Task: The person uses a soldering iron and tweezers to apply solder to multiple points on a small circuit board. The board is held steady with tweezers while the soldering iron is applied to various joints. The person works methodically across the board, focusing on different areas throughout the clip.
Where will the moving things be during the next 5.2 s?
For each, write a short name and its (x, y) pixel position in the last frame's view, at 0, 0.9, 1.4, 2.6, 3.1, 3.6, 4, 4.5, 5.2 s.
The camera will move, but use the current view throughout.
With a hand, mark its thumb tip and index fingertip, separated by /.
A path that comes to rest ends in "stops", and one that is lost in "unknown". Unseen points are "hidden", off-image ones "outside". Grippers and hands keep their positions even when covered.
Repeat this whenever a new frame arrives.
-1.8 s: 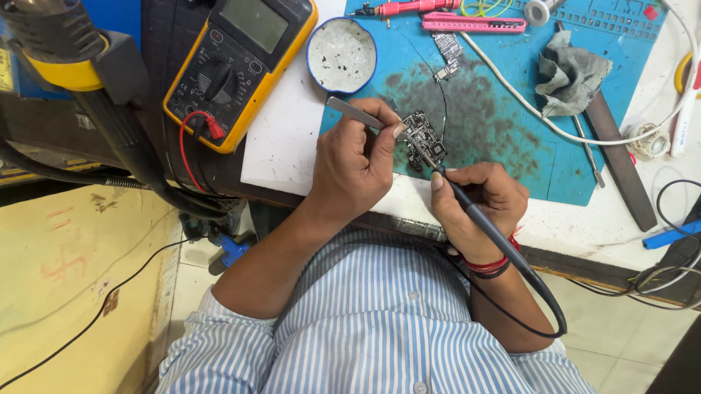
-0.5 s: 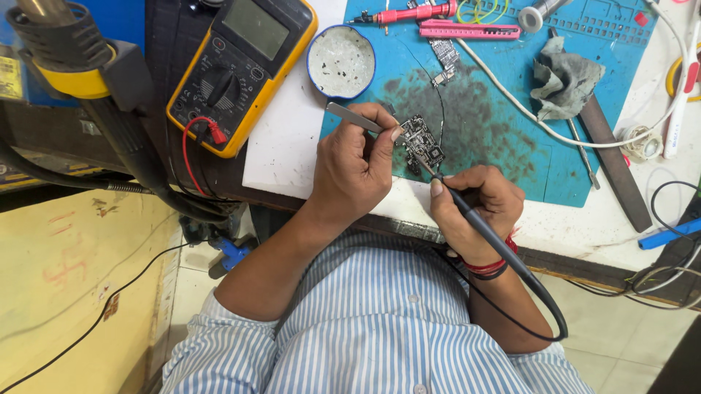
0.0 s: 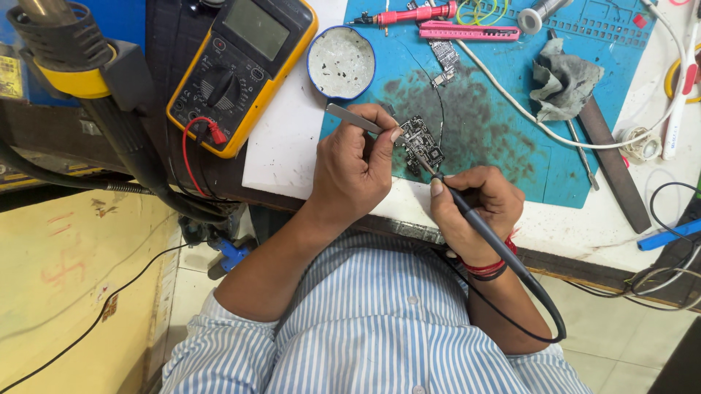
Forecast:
soldering iron: (478, 221) (475, 219) (473, 219) (471, 217) (477, 214) (477, 218) (476, 219) (477, 202) (458, 175)
right hand: (439, 180)/(453, 184) (439, 179)/(452, 181) (437, 178)/(450, 180) (436, 177)/(449, 179) (442, 176)/(454, 171) (437, 179)/(446, 178) (436, 180)/(444, 177) (451, 171)/(458, 157) (443, 149)/(449, 118)

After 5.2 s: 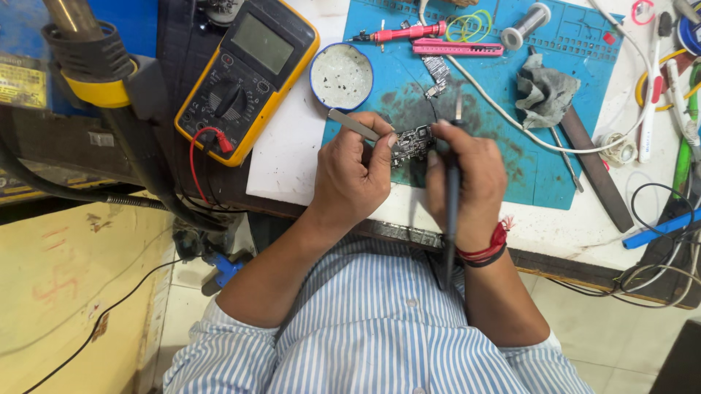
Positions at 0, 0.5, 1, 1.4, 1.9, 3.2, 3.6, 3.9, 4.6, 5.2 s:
soldering iron: (452, 181) (474, 218) (472, 221) (472, 220) (474, 220) stops
metal tweezers: (366, 131) (375, 141) stops
left hand: (391, 135)/(380, 129) (400, 143)/(393, 134) (404, 146)/(395, 139) (402, 146)/(395, 138) (402, 147)/(395, 138) (402, 147)/(394, 138) (403, 146)/(394, 138) (407, 150)/(402, 140) (403, 147)/(398, 137) (404, 147)/(395, 139)
right hand: (437, 157)/(442, 127) (442, 183)/(457, 179) (437, 185)/(451, 185) (437, 182)/(451, 183) (439, 184)/(453, 184) stops

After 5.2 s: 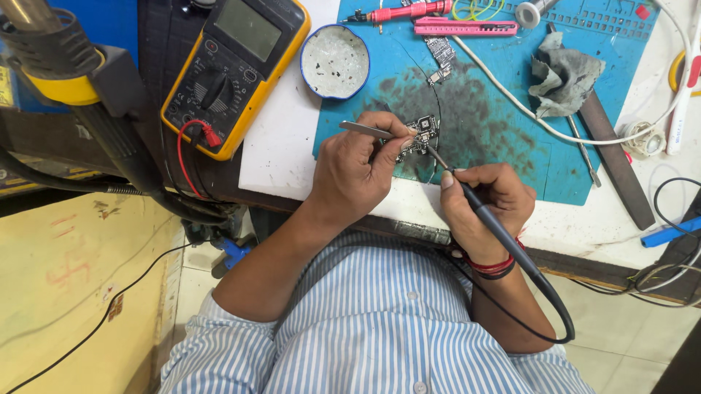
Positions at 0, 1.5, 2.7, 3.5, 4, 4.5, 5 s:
soldering iron: (485, 214) (485, 216) (484, 214) (486, 213) (500, 217) (494, 218) (492, 217)
right hand: (449, 174)/(462, 176) (451, 175)/(462, 177) (449, 174)/(461, 174) (449, 172)/(462, 174) (464, 177)/(476, 179) (457, 178)/(469, 180) (454, 178)/(467, 180)

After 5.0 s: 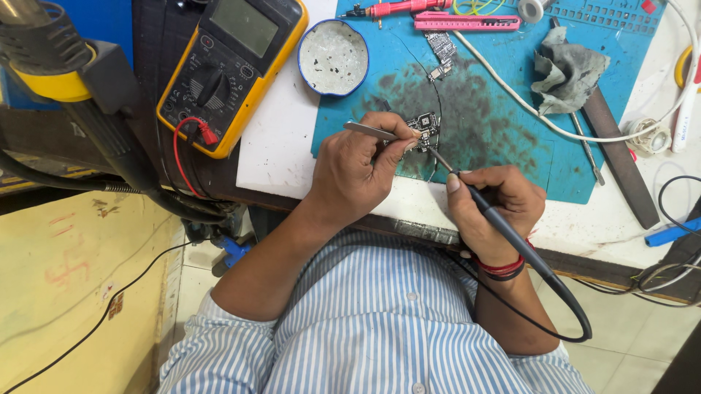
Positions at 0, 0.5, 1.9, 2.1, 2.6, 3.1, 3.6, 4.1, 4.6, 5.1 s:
soldering iron: (494, 217) (494, 218) (458, 191) (452, 189) (482, 197) (486, 209) stops
metal tweezers: (382, 134) (383, 134) (362, 118) (361, 119) (373, 130) stops
small black circuit board: (421, 131) (422, 132) (409, 141) (409, 151) (405, 154) stops
left hand: (413, 142)/(405, 131) (412, 141)/(405, 132) (393, 121)/(384, 117) (392, 124)/(384, 120) (401, 130)/(397, 123) stops
right hand: (456, 177)/(469, 179) (456, 177)/(468, 177) (441, 151)/(443, 129) (436, 156)/(434, 134) (456, 166)/(464, 155) (445, 171)/(458, 170) stops

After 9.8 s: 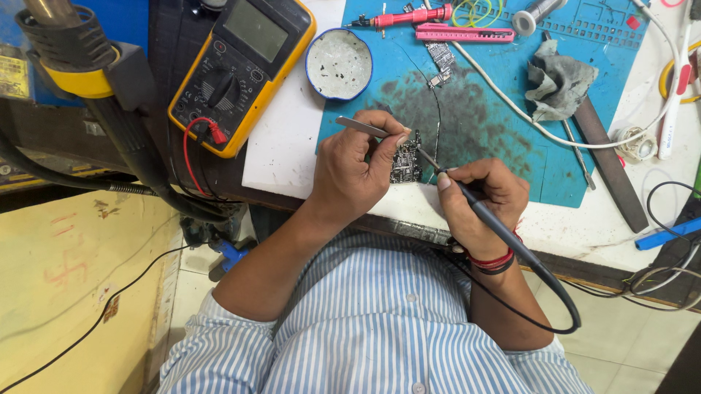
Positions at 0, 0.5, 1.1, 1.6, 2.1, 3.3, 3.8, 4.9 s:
soldering iron: (484, 213) (483, 212) (483, 213) (485, 213) (485, 213) (479, 214) (479, 214) (428, 179)
metal tweezers: (376, 131) (373, 130) (373, 130) (373, 130) (372, 129) (366, 126) (367, 126) (317, 119)
small black circuit board: (404, 158) (404, 158) (404, 157) (404, 157) (404, 158) (404, 157) (404, 157) (401, 140)
left hand: (403, 134)/(393, 128) (402, 134)/(393, 128) (400, 133)/(392, 129) (400, 132)/(392, 127) (398, 131)/(392, 126) (395, 128)/(387, 123) (395, 129)/(388, 124) (342, 116)/(330, 104)
right hand: (446, 176)/(455, 176) (445, 175)/(454, 175) (446, 175)/(453, 175) (448, 175)/(456, 176) (446, 176)/(455, 175) (441, 175)/(451, 174) (439, 176)/(449, 175) (387, 166)/(423, 120)

